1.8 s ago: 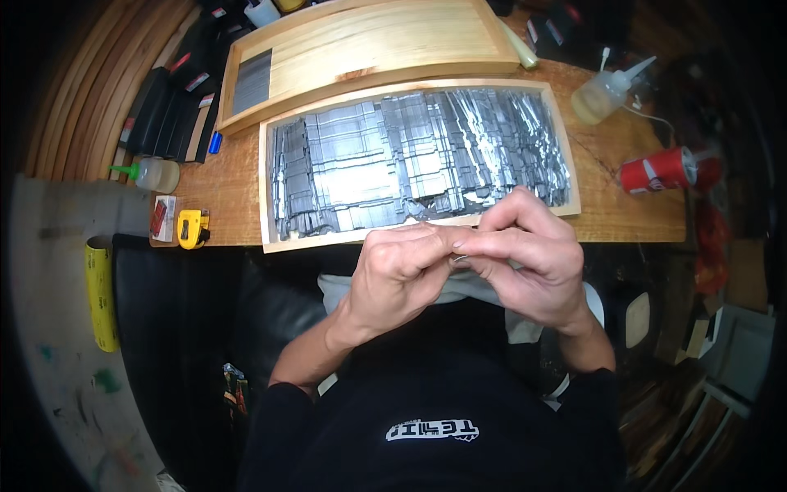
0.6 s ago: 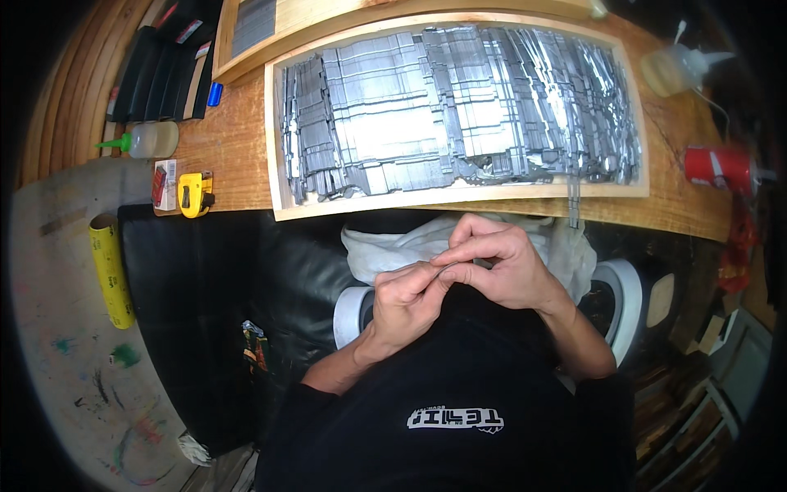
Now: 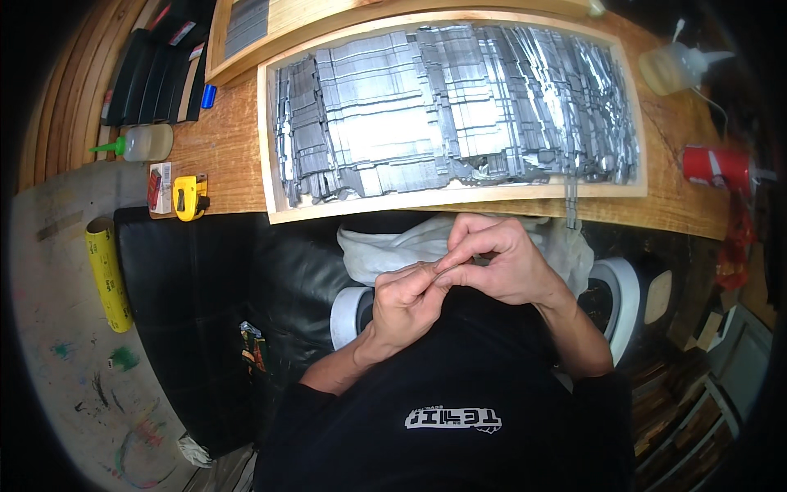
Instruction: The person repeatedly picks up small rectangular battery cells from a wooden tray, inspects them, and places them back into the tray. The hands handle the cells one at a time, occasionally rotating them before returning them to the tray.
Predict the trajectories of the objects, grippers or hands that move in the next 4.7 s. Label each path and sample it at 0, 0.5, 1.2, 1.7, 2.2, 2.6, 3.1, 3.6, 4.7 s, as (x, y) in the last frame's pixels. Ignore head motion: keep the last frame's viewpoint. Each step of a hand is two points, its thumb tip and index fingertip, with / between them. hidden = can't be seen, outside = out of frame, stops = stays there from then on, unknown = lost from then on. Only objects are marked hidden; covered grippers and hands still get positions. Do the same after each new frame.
stack of thin gray metal strips: (439, 273) (436, 261) (463, 261) (496, 247) (500, 268) (495, 262) (458, 302) (417, 271) (291, 4)
left hand: (453, 272)/(453, 263) (447, 257)/(450, 252) (477, 272)/(474, 246) (481, 216)/(505, 227) (510, 269)/(511, 260) (508, 254)/(511, 252) (470, 284)/(482, 276) (452, 254)/(458, 205) (277, 54)/(253, 26)
right hand: (443, 282)/(438, 268) (460, 278)/(474, 246) (478, 280)/(496, 267) (490, 283)/(515, 282) (488, 313)/(514, 313) (484, 304)/(508, 296) (446, 255)/(444, 256) (434, 253)/(417, 234) outside

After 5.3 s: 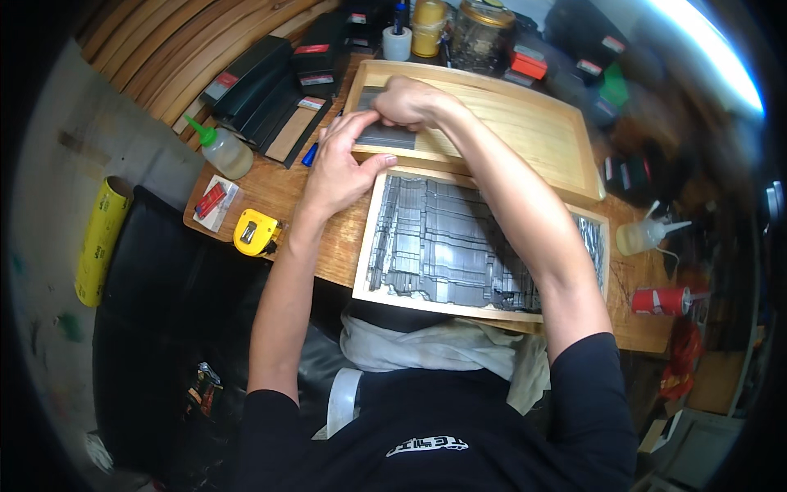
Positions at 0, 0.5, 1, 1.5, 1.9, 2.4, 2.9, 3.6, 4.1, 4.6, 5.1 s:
stack of thin gray metal strips: hidden hidden hidden (513, 260) (532, 264) (523, 249) (446, 257) (447, 344) (462, 362) (480, 365) (482, 363)
left hand: (394, 160)/(378, 115) (428, 212)/(427, 191) (479, 252)/(509, 223) (476, 241)/(498, 216) (507, 212)/(512, 208) (505, 216)/(508, 209) (435, 221)/(444, 212) (447, 328)/(449, 314) (462, 348)/(465, 335) (489, 357)/(492, 349) (495, 353)/(494, 348)
right hand: (373, 103)/(391, 121) (530, 208)/(529, 207) (499, 293)/(514, 245) (502, 285)/(511, 259) (535, 248)/(527, 232) (523, 312)/(522, 299) (508, 264)/(516, 273) (482, 355)/(499, 352) (477, 381)/(492, 374) (476, 416)/(477, 402) (464, 408)/(467, 399)

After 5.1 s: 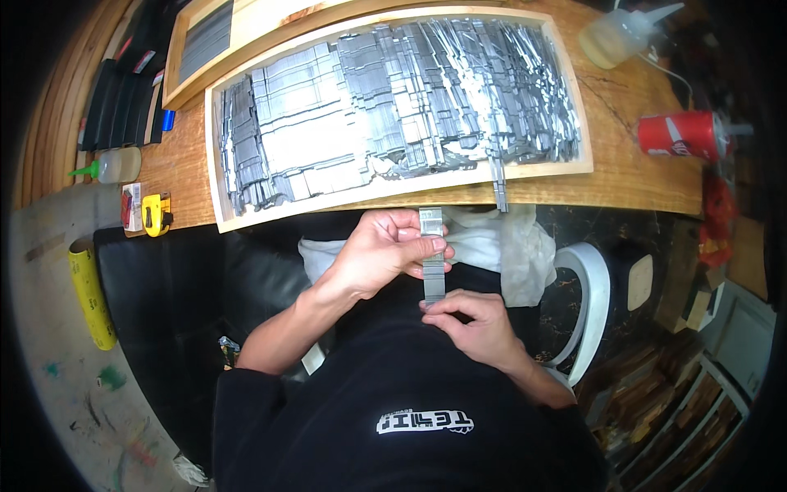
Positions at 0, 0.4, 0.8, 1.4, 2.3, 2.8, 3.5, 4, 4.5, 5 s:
stack of thin gray metal strips: (433, 257) (434, 281) (436, 283) (429, 265) (426, 265) (411, 265) (433, 259) (441, 270) (421, 266) (419, 264)
narrow bundle of metal strips: (498, 184) (498, 184) (498, 184) (498, 184) (497, 176) (439, 254) hidden hidden hidden hidden
left hand: (440, 241)/(444, 233) (444, 266)/(444, 261) (447, 265)/(437, 268) (439, 251)/(445, 248) (433, 251)/(441, 241) (412, 243)/(425, 235) (446, 244)/(454, 236) (454, 265)/(462, 256) (432, 270)/(440, 257) (434, 271)/(437, 252)
right hand: (427, 320)/(429, 307) (546, 257)/(528, 235) (543, 249)/(531, 230) (429, 232)/(422, 226) (488, 221)/(493, 197) (468, 320)/(462, 306) (425, 327)/(425, 315) (463, 267)/(468, 247) (422, 271)/(422, 255) (423, 271)/(418, 255)

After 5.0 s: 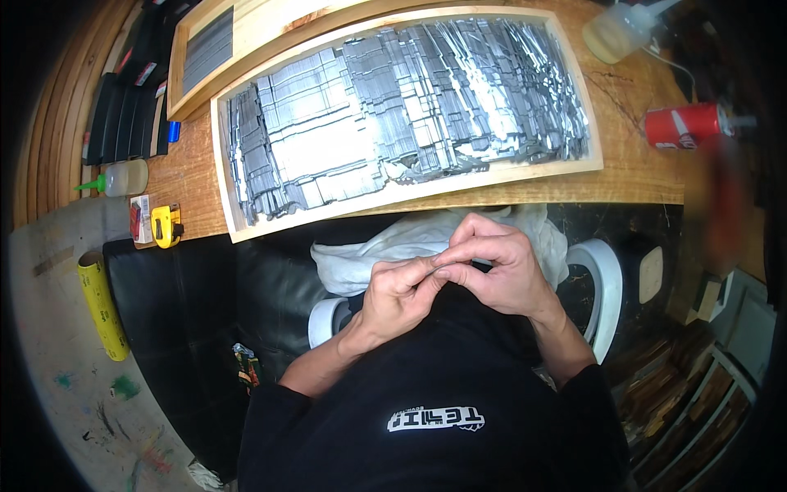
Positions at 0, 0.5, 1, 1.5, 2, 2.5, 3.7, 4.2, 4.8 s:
stack of thin gray metal strips: (435, 267) (460, 261) (487, 283) (488, 280) (460, 273) (456, 259) (420, 270) (410, 274) (435, 283)
white cloth: (424, 237) (500, 243) (490, 235) (491, 227) (384, 232) stops
left hand: (450, 273)/(452, 254) (470, 238)/(471, 240) (498, 259)/(500, 250) (501, 275)/(503, 263) (466, 250)/(475, 247) (469, 241)/(475, 239) (431, 277)/(437, 256) (426, 278)/(433, 260) (441, 256)/(463, 234)
right hand: (440, 274)/(434, 258) (522, 214)/(544, 203) (498, 240)/(499, 223) (501, 205)/(504, 204) (482, 344)/(484, 317) (448, 329)/(445, 313) (420, 280)/(415, 265) (413, 287)/(404, 268) (439, 282)/(426, 263)

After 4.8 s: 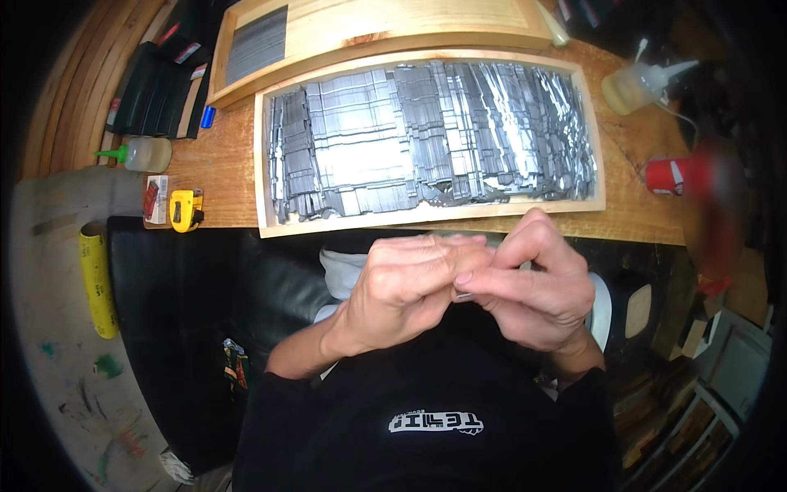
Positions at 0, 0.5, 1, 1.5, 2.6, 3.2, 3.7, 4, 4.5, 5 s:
stack of thin gray metal strips: (461, 294) (470, 254) (427, 270) (423, 279) (426, 280) (423, 280) (429, 275) (423, 273) (422, 277) (421, 280)
left hand: (464, 272)/(489, 255) (468, 246)/(492, 233) (439, 275)/(451, 259) (431, 283)/(436, 270) (430, 286)/(439, 271) (428, 288)/(438, 274) (430, 283)/(438, 269) (428, 281)/(434, 266) (433, 285)/(436, 270) (426, 286)/(432, 268)
right hand: (464, 294)/(461, 275) (467, 259)/(467, 235) (426, 283)/(426, 260) (424, 286)/(418, 269) (431, 286)/(428, 271) (426, 289)/(425, 273) (423, 283)/(424, 262) (429, 280)/(431, 264) (428, 280)/(431, 270) (421, 282)/(429, 270)

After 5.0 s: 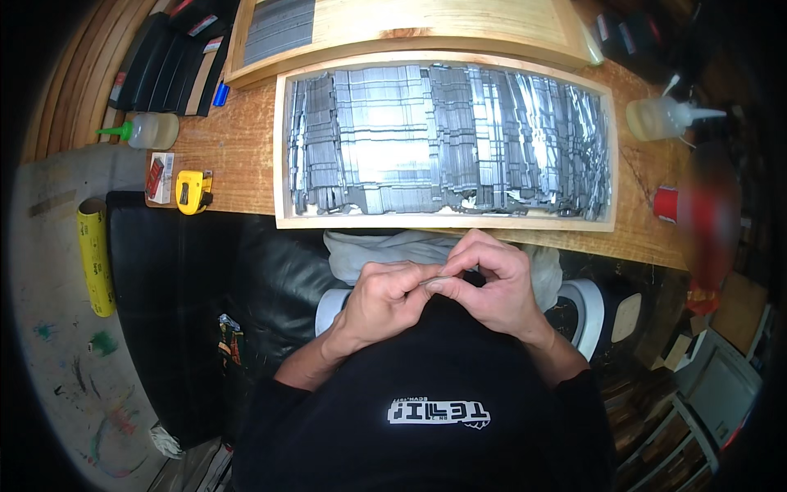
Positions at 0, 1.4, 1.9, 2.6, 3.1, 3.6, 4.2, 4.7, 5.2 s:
stack of thin gray metal strips: (433, 280) (498, 263) (490, 289) (484, 293) (472, 306) (458, 295) (349, 142) outside (315, 12)
left hand: (436, 285)/(443, 268) (490, 267)/(495, 250) (508, 276)/(510, 268) (500, 284)/(503, 282) (488, 299)/(495, 299) (469, 297)/(478, 289) (432, 108)/(376, 23) (263, 34)/(265, 24) (312, 53)/(300, 47)
right hand: (434, 283)/(443, 272) (479, 301)/(475, 297) (474, 332)/(468, 327) (507, 293)/(505, 293) (478, 282)/(471, 267) (451, 280)/(447, 264) (389, 70)/(382, 56) outside outside

